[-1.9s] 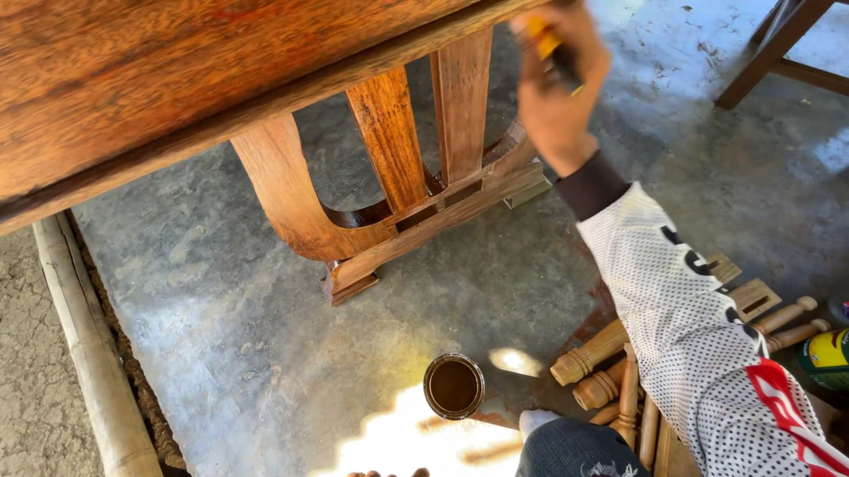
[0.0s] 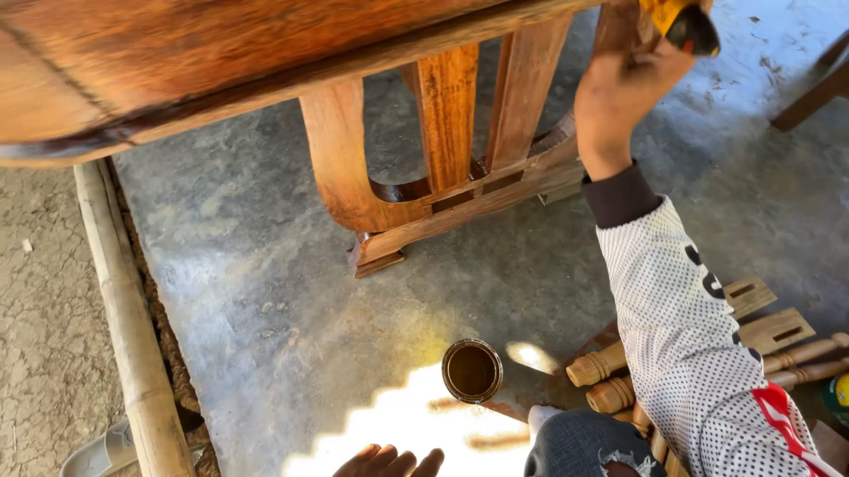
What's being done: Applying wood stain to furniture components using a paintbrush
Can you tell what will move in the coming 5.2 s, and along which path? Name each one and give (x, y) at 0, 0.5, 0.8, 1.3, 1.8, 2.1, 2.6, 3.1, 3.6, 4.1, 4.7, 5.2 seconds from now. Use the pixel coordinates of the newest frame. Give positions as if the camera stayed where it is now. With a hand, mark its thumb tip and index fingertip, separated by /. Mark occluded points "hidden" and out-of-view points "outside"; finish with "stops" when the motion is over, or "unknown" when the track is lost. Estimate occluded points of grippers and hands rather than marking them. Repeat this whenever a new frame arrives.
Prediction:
yellow-handled paintbrush: (662, 11) (370, 113) (538, 37) (328, 124) (582, 37) (439, 98) (537, 75) (710, 15) (384, 102) (369, 234) (502, 310) (447, 331)
left hand: outside/(432, 451) outside/(443, 456) outside/(440, 456) outside/(439, 456) outside/(441, 457) outside/(438, 458) outside/(429, 456) (411, 470)/(421, 447) outside/(436, 454) outside/(446, 467) outside outside
right hand: (624, 6)/outside (356, 105)/(353, 115) (529, 46)/(520, 39) (317, 128)/(304, 132) (576, 44)/(568, 19) (426, 91)/(418, 93) (512, 48)/(510, 61) outside (379, 102)/(366, 98) (391, 230)/(377, 248) (512, 298)/(500, 301) (449, 338)/(451, 329)

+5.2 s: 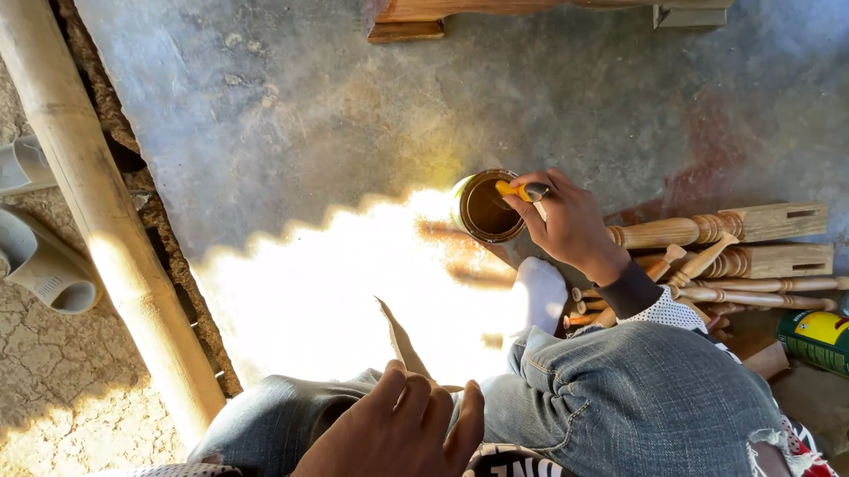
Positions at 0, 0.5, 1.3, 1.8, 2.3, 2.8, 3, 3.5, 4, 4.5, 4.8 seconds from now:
yellow-handled paintbrush: (512, 191) (510, 193) (573, 220) (604, 244) (586, 191) (630, 127) (673, 103) (590, 86) (695, 83) (585, 94) (679, 91)
left hand: (435, 412)/(467, 380) (442, 410)/(466, 377) (438, 404)/(473, 386) (411, 385)/(446, 367) (440, 401)/(431, 326) (374, 371)/(372, 313) (293, 363)/(297, 316) (380, 317)/(370, 258) (332, 321)/(316, 265) (335, 322)/(320, 266) (315, 329)/(293, 271)
right hand: (512, 201)/(518, 190) (509, 201)/(522, 204) (590, 220)/(576, 213) (610, 264)/(624, 248) (613, 202)/(597, 197) (639, 144)/(638, 137) (673, 120)/(678, 108) (569, 102)/(585, 90) (674, 92)/(686, 91) (571, 116)/(586, 109) (660, 100)/(673, 99)

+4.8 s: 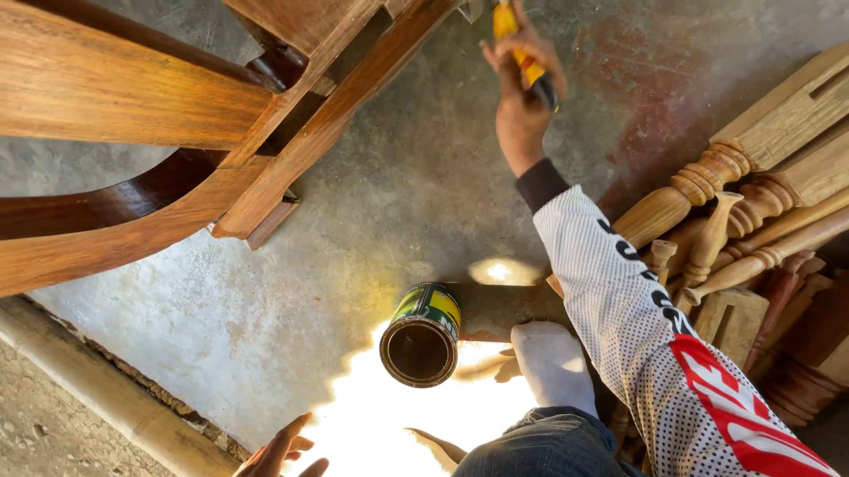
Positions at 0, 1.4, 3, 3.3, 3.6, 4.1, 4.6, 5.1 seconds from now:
yellow-handled paintbrush: (508, 29) hidden (516, 43) (511, 44) (506, 45) (575, 41) (377, 151) (539, 73)
left hand: (322, 464)/(302, 416) (320, 466)/(300, 416) (323, 454)/(303, 405) (327, 450)/(305, 402) (326, 450)/(304, 402) (325, 457)/(307, 397) outside/(300, 418) outside/(299, 417)

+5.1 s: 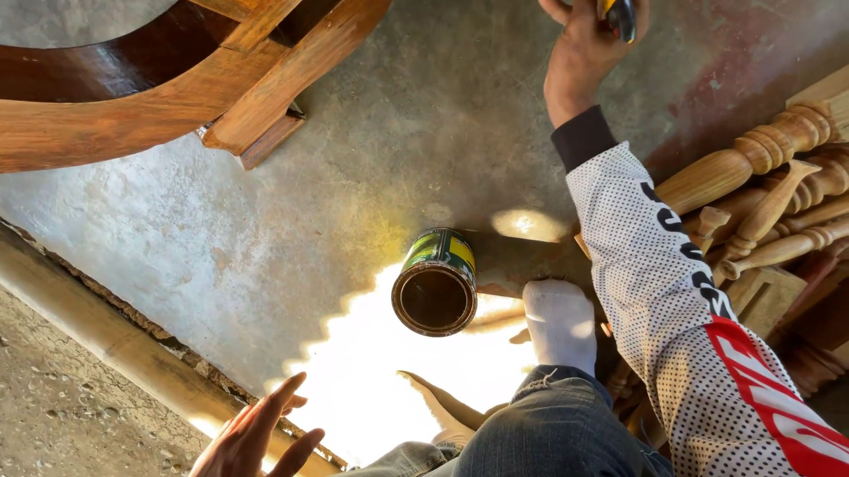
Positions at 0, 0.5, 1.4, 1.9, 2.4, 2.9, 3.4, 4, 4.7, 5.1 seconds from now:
yellow-handled paintbrush: (612, 8) (378, 135) (286, 196) (422, 66) (274, 178) (289, 175) (421, 59) (291, 158) (320, 133) (449, 71)
left hand: (316, 441)/(300, 375) (314, 444)/(298, 379) (316, 467)/(311, 401) (378, 350)/(367, 317) (450, 410)/(441, 391) (438, 388)/(431, 386) (432, 383)/(424, 383) stops
right hand: outside (391, 165)/(386, 157) (306, 199)/(304, 214) (409, 78)/(416, 100) (302, 203)/(260, 179) (305, 202)/(280, 167) (411, 70)/(414, 89) (306, 171)/(312, 172) (332, 149)/(342, 154) (438, 72)/(428, 71)

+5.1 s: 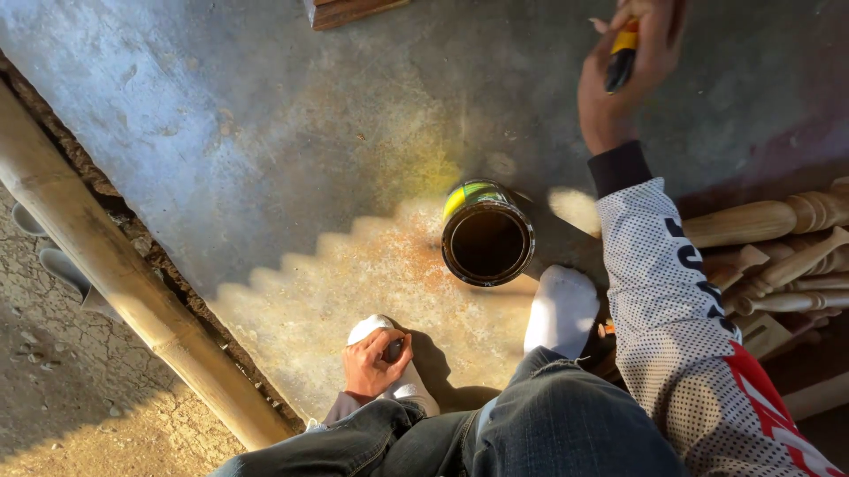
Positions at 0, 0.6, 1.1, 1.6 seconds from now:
yellow-handled paintbrush: (627, 29) (592, 32) (361, 82) (624, 21)
right hand: (606, 25)/(614, 18) (569, 34)/(574, 33) (378, 109)/(391, 109) (600, 26)/(599, 31)

